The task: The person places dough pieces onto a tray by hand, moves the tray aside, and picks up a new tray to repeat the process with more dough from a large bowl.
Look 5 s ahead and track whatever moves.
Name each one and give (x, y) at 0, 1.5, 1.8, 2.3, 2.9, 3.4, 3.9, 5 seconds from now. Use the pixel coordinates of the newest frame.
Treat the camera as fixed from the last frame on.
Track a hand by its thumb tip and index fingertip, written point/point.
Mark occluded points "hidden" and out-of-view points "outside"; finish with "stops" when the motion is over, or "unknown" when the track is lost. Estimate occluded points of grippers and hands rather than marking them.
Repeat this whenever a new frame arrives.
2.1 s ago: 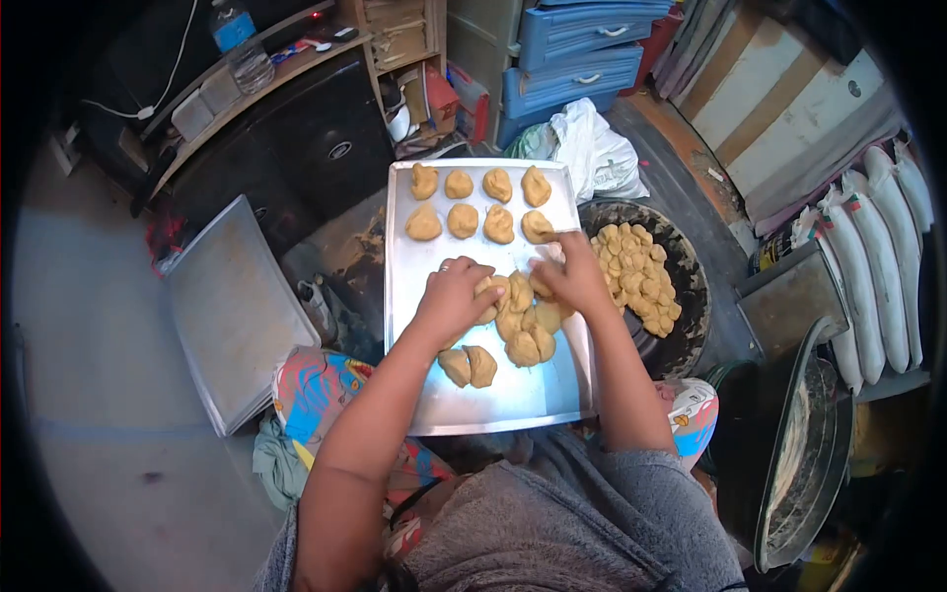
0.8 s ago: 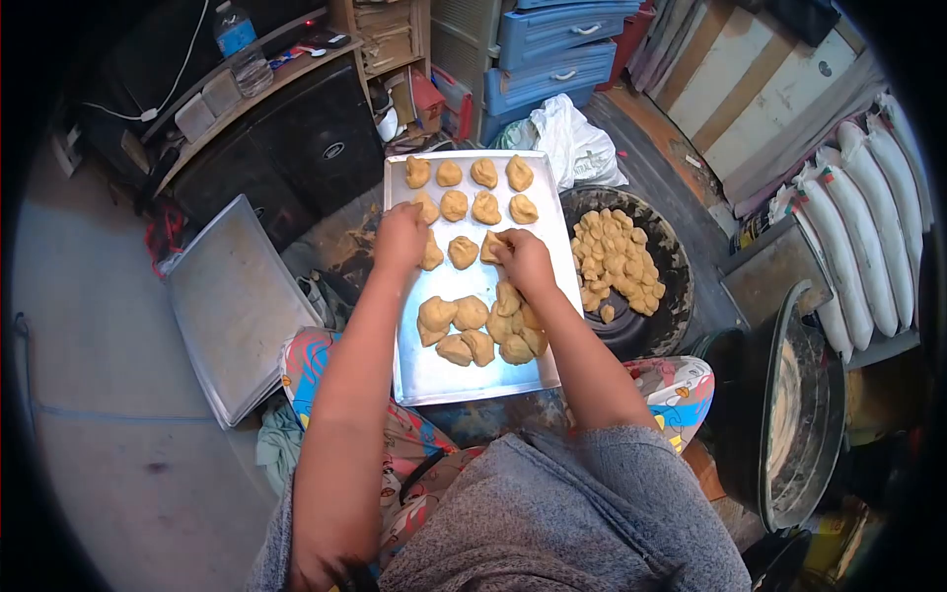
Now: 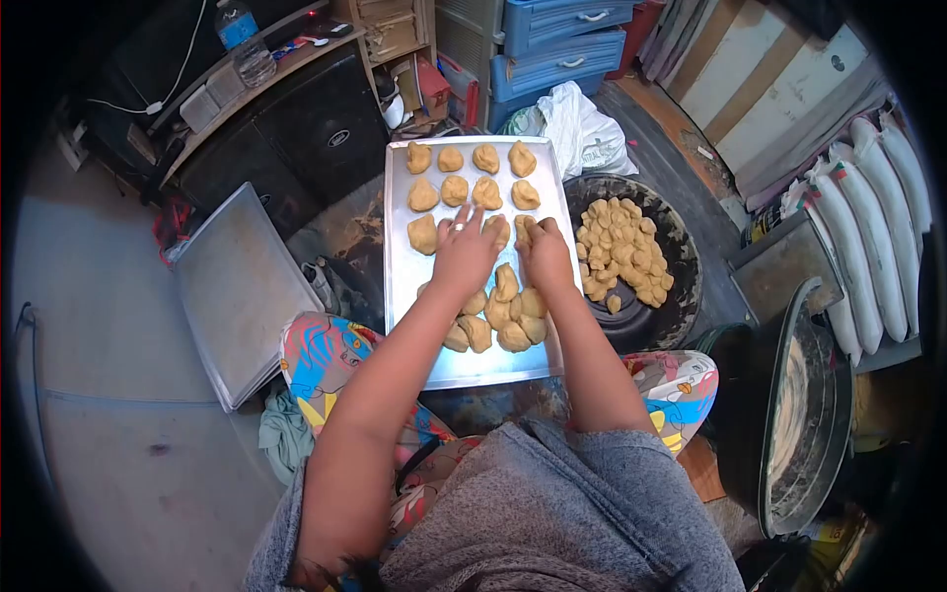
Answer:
dough piece: (472, 300) (455, 280) (449, 281) (449, 281) (466, 279) stops
dough piece: (533, 302) (540, 276) stops
left hand: (498, 245)/(497, 223) (467, 284)/(462, 274) (511, 251)/(512, 237) (519, 251)/(516, 234) (476, 287)/(467, 274) (464, 240)/(464, 239) (450, 321)/(443, 298) (510, 329)/(511, 314)
right hand: (519, 247)/(529, 227) (540, 272)/(543, 257) (536, 274)/(553, 256) (533, 284)/(550, 260) (499, 296)/(503, 273) (490, 242)/(486, 227) (541, 315)/(554, 289) (558, 327)/(559, 304)

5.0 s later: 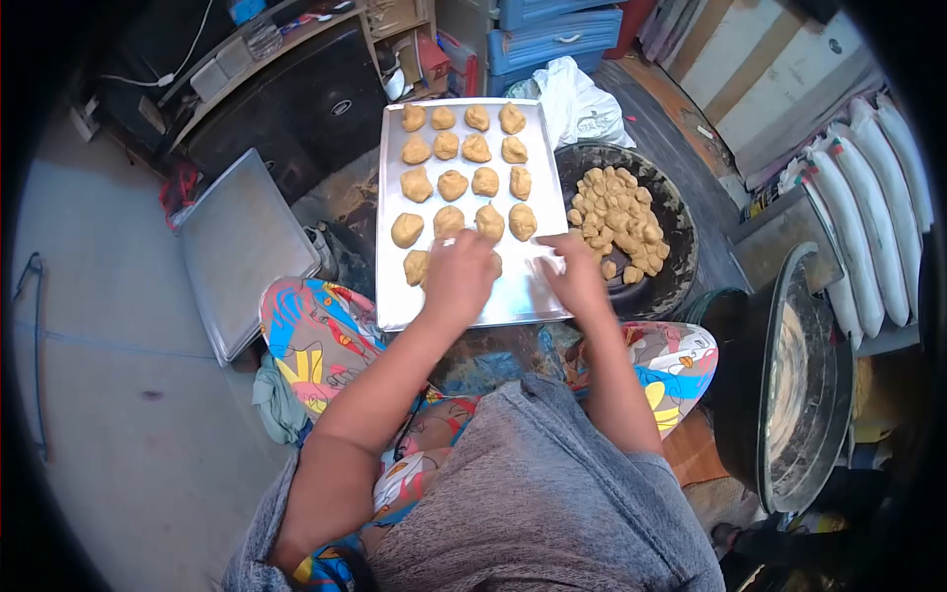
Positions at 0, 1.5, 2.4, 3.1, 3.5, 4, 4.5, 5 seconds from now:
empty metal baking tray: (241, 255) (241, 255) (241, 255) (241, 255) (241, 255) (245, 250) (244, 253) (342, 186)
dough piece: hidden (480, 260) (482, 264) (447, 267) (422, 269) stops
left hand: (491, 262)/(492, 247) (421, 284)/(412, 260) (404, 235)/(404, 219) (416, 277)/(406, 247) (305, 255)/(303, 232) (224, 338)/(222, 343) (209, 338)/(210, 342) (244, 298)/(246, 291)
right hand: (542, 267)/(543, 244) (455, 287)/(459, 276) (484, 276)/(483, 251) (478, 272)/(474, 253) (384, 272)/(376, 239) (308, 262)/(322, 258) (288, 248)/(293, 252) (433, 200)/(433, 204)

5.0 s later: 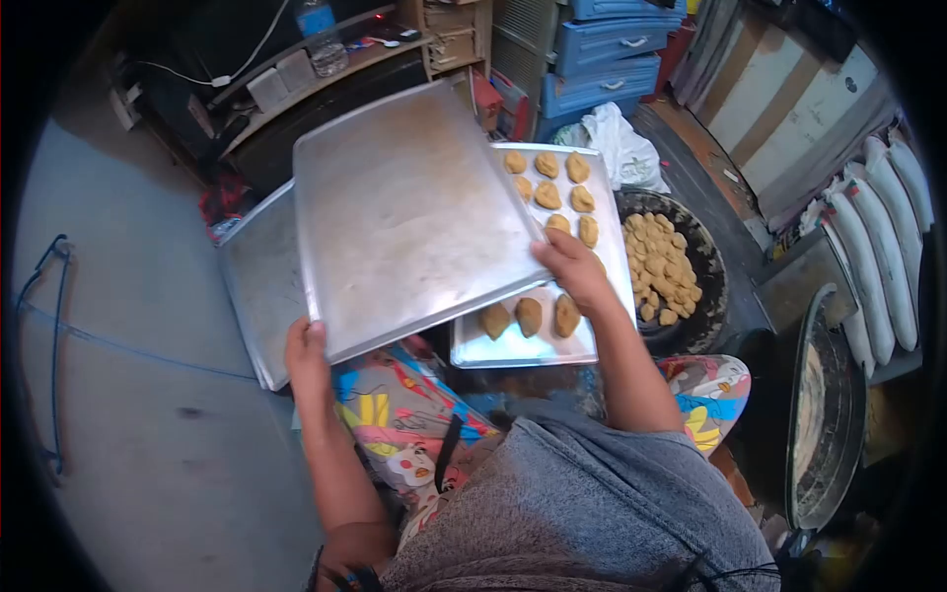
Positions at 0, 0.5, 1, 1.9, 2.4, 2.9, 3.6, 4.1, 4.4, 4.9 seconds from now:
empty metal baking tray: (414, 219) (534, 241) (544, 194) stops
bunch of dough pieces: hidden hidden hidden hidden hidden (637, 286) (628, 302) (622, 317) (614, 305) (686, 242)
left hand: (314, 325)/(314, 317) (453, 321)/(446, 314) (432, 186)/(392, 149) (683, 201)/(670, 185) (621, 248)/(602, 250) (643, 252)/(627, 271) (645, 257)/(626, 272) (635, 288)/(611, 300) (648, 283)/(622, 298) (710, 216)/(698, 231)
right hand: (532, 247)/(526, 250) (629, 316)/(629, 305) (733, 226)/(785, 182) (694, 265)/(701, 268) (698, 297)/(684, 302) (681, 260)/(681, 268) (639, 281)/(647, 279) (645, 296)/(630, 324) (635, 300)/(608, 294) (714, 228)/(687, 222)

